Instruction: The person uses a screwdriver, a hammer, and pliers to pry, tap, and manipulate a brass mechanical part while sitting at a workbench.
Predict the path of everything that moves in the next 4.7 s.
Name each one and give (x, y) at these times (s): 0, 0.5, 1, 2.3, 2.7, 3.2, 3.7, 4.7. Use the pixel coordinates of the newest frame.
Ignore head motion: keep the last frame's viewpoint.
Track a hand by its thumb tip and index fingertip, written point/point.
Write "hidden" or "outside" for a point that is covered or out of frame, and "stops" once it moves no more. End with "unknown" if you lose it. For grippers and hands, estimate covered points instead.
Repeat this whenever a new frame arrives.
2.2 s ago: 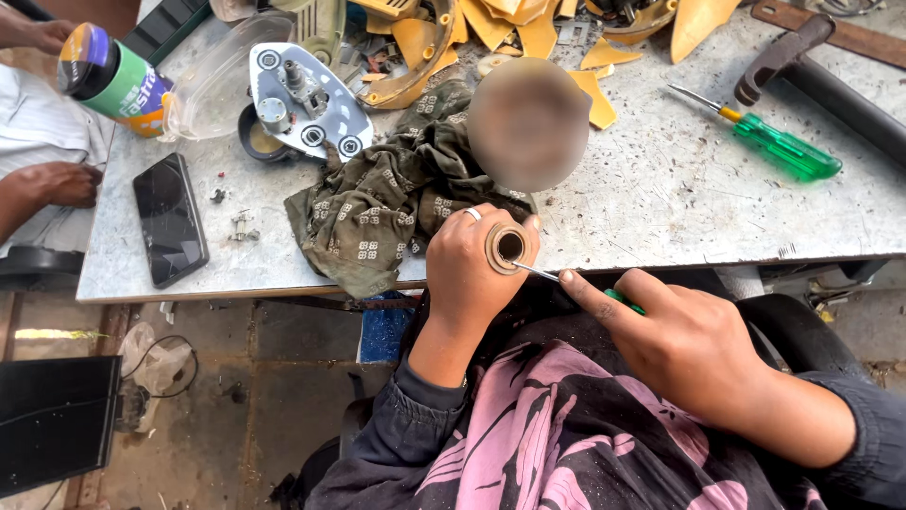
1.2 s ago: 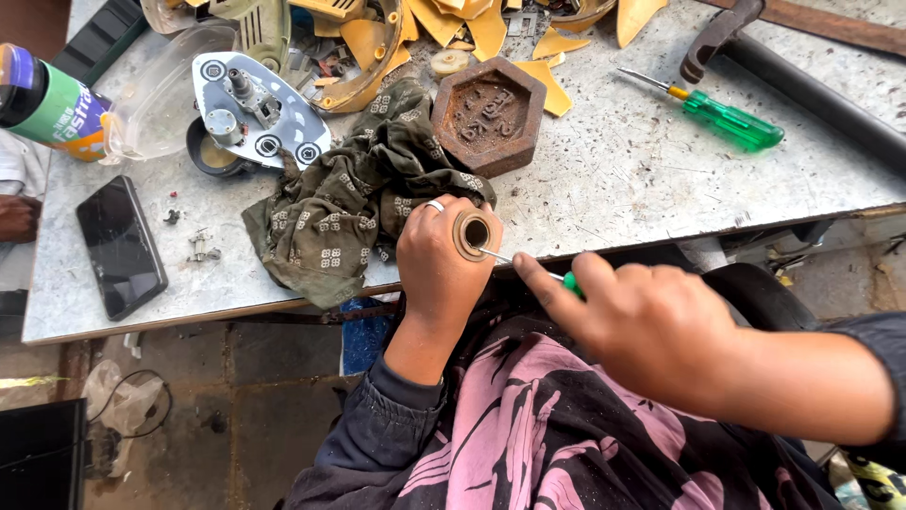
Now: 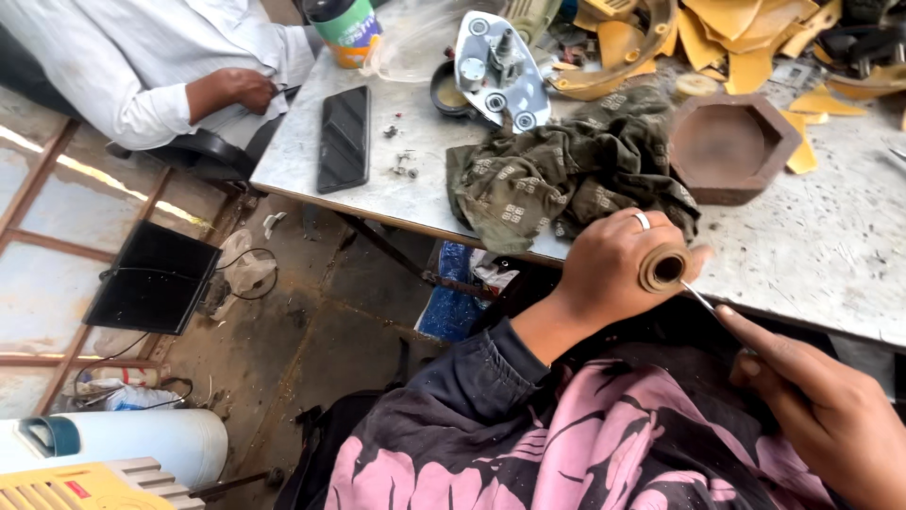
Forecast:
green-handled screwdriver: (743, 346) (753, 366) (750, 368) (748, 368) (748, 369) (734, 367) (738, 365) (758, 368)
left hand: (707, 256)/(673, 258) (717, 267)/(681, 264) (719, 267)/(683, 264) (717, 267)/(686, 263) (718, 266)/(686, 263) (719, 270)/(674, 271) (719, 279)/(684, 268) (722, 278)/(689, 269)
right hand: (753, 372)/(729, 310) (726, 379)/(730, 317) (727, 382)/(725, 319) (725, 384)/(724, 321) (723, 384)/(721, 318) (710, 383)/(708, 317) (732, 383)/(719, 322) (741, 381)/(736, 322)

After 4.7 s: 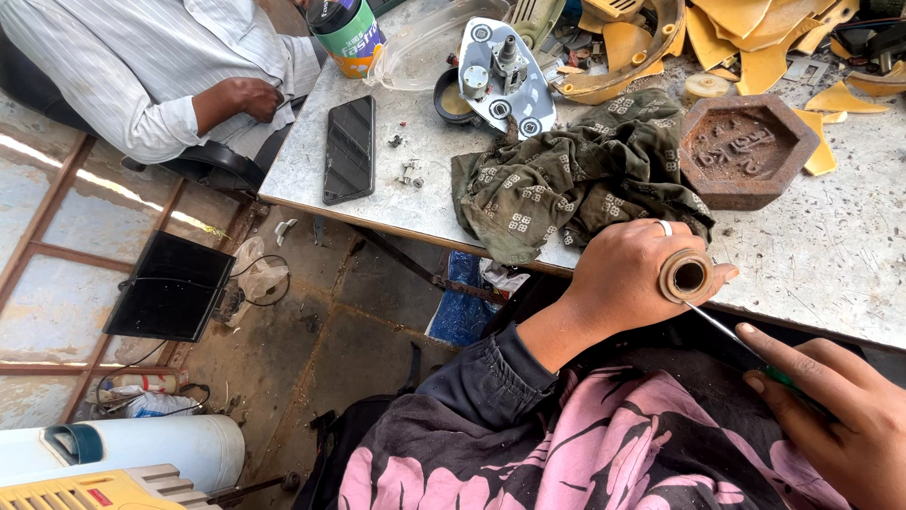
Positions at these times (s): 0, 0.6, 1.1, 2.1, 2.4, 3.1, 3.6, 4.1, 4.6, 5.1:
brass flanged cylindrical part: (685, 276) (675, 277) (666, 275) (664, 266) (665, 264) (665, 269) (665, 276) (662, 261) (626, 275) (636, 282)
green-handled screwdriver: (770, 371) (757, 354) (758, 346) (798, 334) (781, 318) (778, 317) (758, 331) (768, 360) (755, 370) (731, 363)
left hand: (731, 279)/(697, 270) (721, 271)/(682, 267) (713, 267)/(671, 268) (693, 245)/(664, 256) (696, 241)/(665, 254) (691, 242)/(668, 252) (694, 258)/(686, 249) (665, 255)/(703, 196) (594, 220)/(669, 212) (669, 249)/(674, 325)
right hand: (753, 384)/(747, 323) (761, 385)/(736, 330) (765, 375)/(739, 324) (832, 394)/(732, 306) (809, 351)/(725, 292) (783, 358)/(707, 287) (762, 373)/(701, 299) (751, 383)/(745, 318) (745, 408)/(718, 328) (704, 380)/(717, 338)

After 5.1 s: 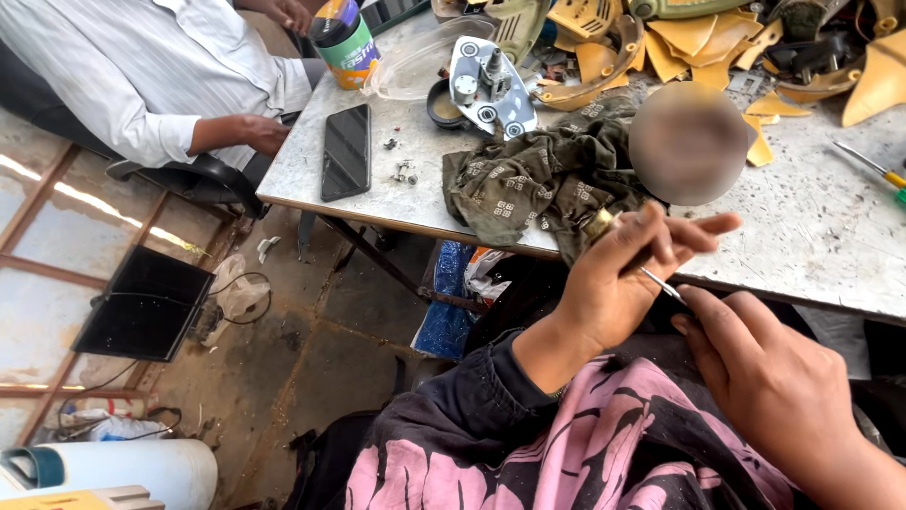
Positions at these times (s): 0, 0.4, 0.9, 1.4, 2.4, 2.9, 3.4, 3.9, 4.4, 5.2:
brass flanged cylindrical part: (617, 239) (617, 245) (625, 215) (597, 238) (613, 243) (630, 243) (626, 261) (621, 253) (632, 194) (692, 124)
green-handled screwdriver: (701, 313) (705, 334) (703, 300) (684, 315) (689, 319) (698, 318) (704, 330) (705, 321) (740, 214) (710, 208)
left hand: (644, 209)/(650, 274) (663, 237)/(646, 302) (636, 204)/(664, 213) (619, 211)/(607, 268) (636, 215)/(626, 261) (667, 236)/(712, 197) (685, 273)/(711, 268) (660, 243)/(687, 239) (759, 196)/(745, 172) (776, 113)/(761, 141)
right hand: (679, 331)/(689, 292) (692, 329)/(676, 305) (685, 319)/(698, 277) (676, 335)/(675, 288) (673, 332)/(667, 290) (677, 329)/(670, 282) (689, 346)/(678, 303) (678, 341)/(687, 284) outside outside

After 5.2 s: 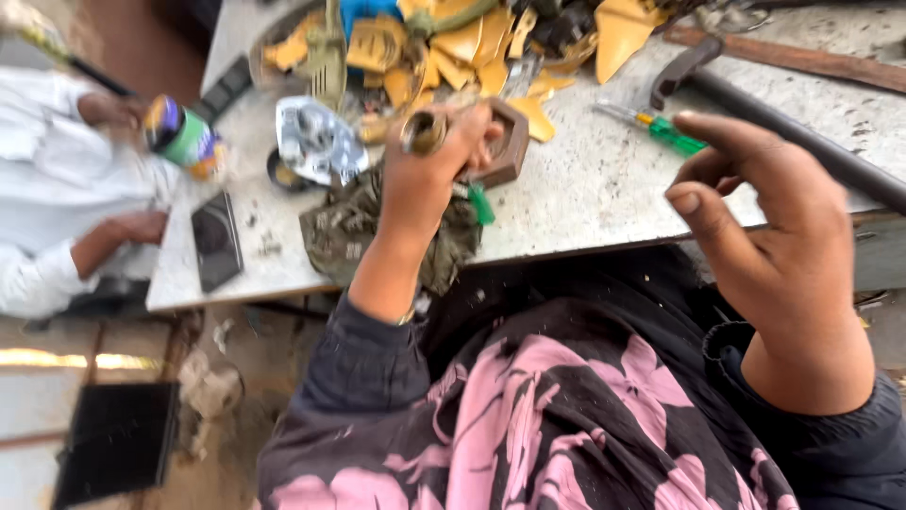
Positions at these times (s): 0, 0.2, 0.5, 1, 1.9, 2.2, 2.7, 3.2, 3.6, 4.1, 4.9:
brass flanged cylindrical part: (429, 135) (376, 136) (452, 177) (390, 270) (445, 295) (473, 291) (355, 234) (327, 190) stops
green-handled screwdriver: (476, 198) (466, 178) (494, 213) (502, 283) hidden hidden (376, 297) (397, 252) (382, 249) (375, 234) (378, 240)
left hand: (485, 106)/(492, 129) (477, 125)/(488, 142) (510, 158)/(515, 172) (449, 254)/(467, 225) (479, 275)/(473, 253) (493, 289)/(495, 268) (393, 224)/(396, 219) (341, 174)/(357, 175) (340, 169)/(357, 178) stops
right hand: (667, 178)/(690, 111) (671, 186)/(694, 120) (594, 220)/(602, 155) (513, 291)/(488, 283) (515, 295)/(511, 263) (500, 320)/(490, 290) (506, 240)/(486, 219) outside outside outside outside

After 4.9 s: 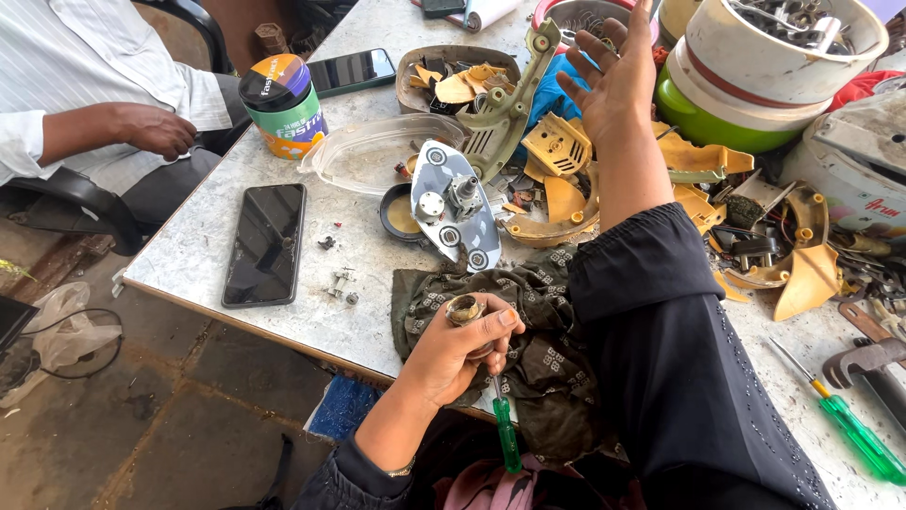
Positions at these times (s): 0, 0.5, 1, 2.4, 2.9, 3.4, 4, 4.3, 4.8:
brass flanged cylindrical part: (467, 313) (466, 314) (471, 315) (498, 308) (543, 439) outside outside outside outside
green-handled screwdriver: (504, 421) (504, 421) (508, 423) (518, 417) (489, 473) outside outside outside outside
red-handled pliers: hidden hidden (643, 12) (821, 333) outside outside outside outside outside
left hand: (507, 313)/(511, 326) (507, 313)/(510, 326) (512, 314)/(516, 327) (503, 328)/(502, 296) (568, 477)/(550, 419) outside outside outside outside
right hand: (647, 11)/(611, 20) (644, 10)/(607, 19) (544, 40)/(595, 3) (867, 209)/outside outside outside outside outside outside

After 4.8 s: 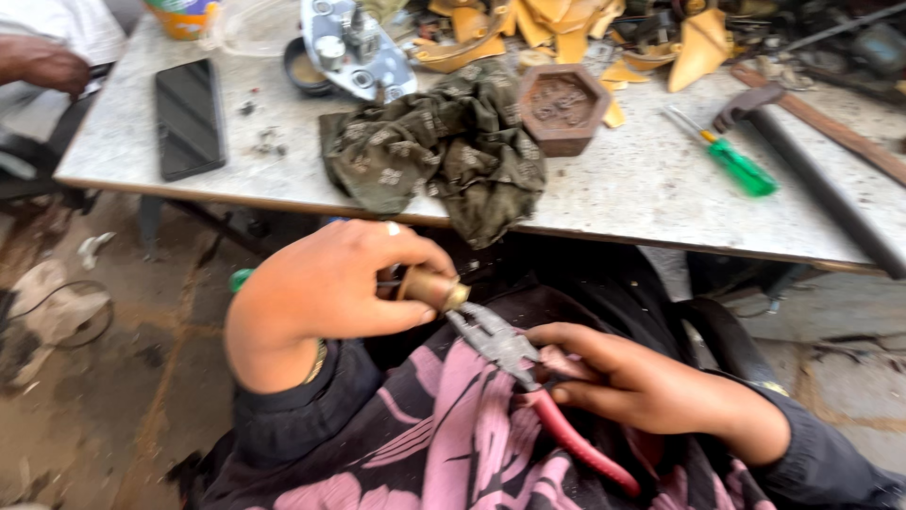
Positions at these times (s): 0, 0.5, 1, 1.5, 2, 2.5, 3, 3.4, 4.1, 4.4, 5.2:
brass flanged cylindrical part: (428, 288) (414, 297) (456, 257) (530, 186) (496, 183) (507, 195) (494, 201) (497, 211) (498, 210) (495, 206) (471, 201)
green-handled screwdriver: (246, 280) (303, 218) (359, 156) (416, 93) (399, 82) (406, 81) (387, 74) (404, 72) (415, 93) (389, 129) (369, 137)
red-handled pliers: (535, 390) (538, 376) (629, 413) (610, 323) (584, 299) (575, 301) (566, 327) (567, 343) (565, 314) (563, 296) (542, 275)
left hand: (419, 318)/(435, 283) (437, 302)/(430, 289) (635, 224)/(618, 201) (469, 124)/(540, 100) (502, 150)/(514, 153) (530, 177)/(574, 140) (521, 202)/(565, 155) (520, 214)/(567, 175) (521, 177)/(516, 229) (526, 177)/(517, 219) (502, 171)/(494, 206)
right hand: (556, 393)/(522, 340) (577, 457)/(543, 343) (572, 369)/(561, 284) (616, 360)/(565, 275) (598, 308)/(538, 288) (583, 365)/(546, 300) (633, 336)/(539, 309) (592, 378)/(527, 316) (553, 356)/(533, 319) (565, 318)/(551, 291) (542, 288)/(547, 259)

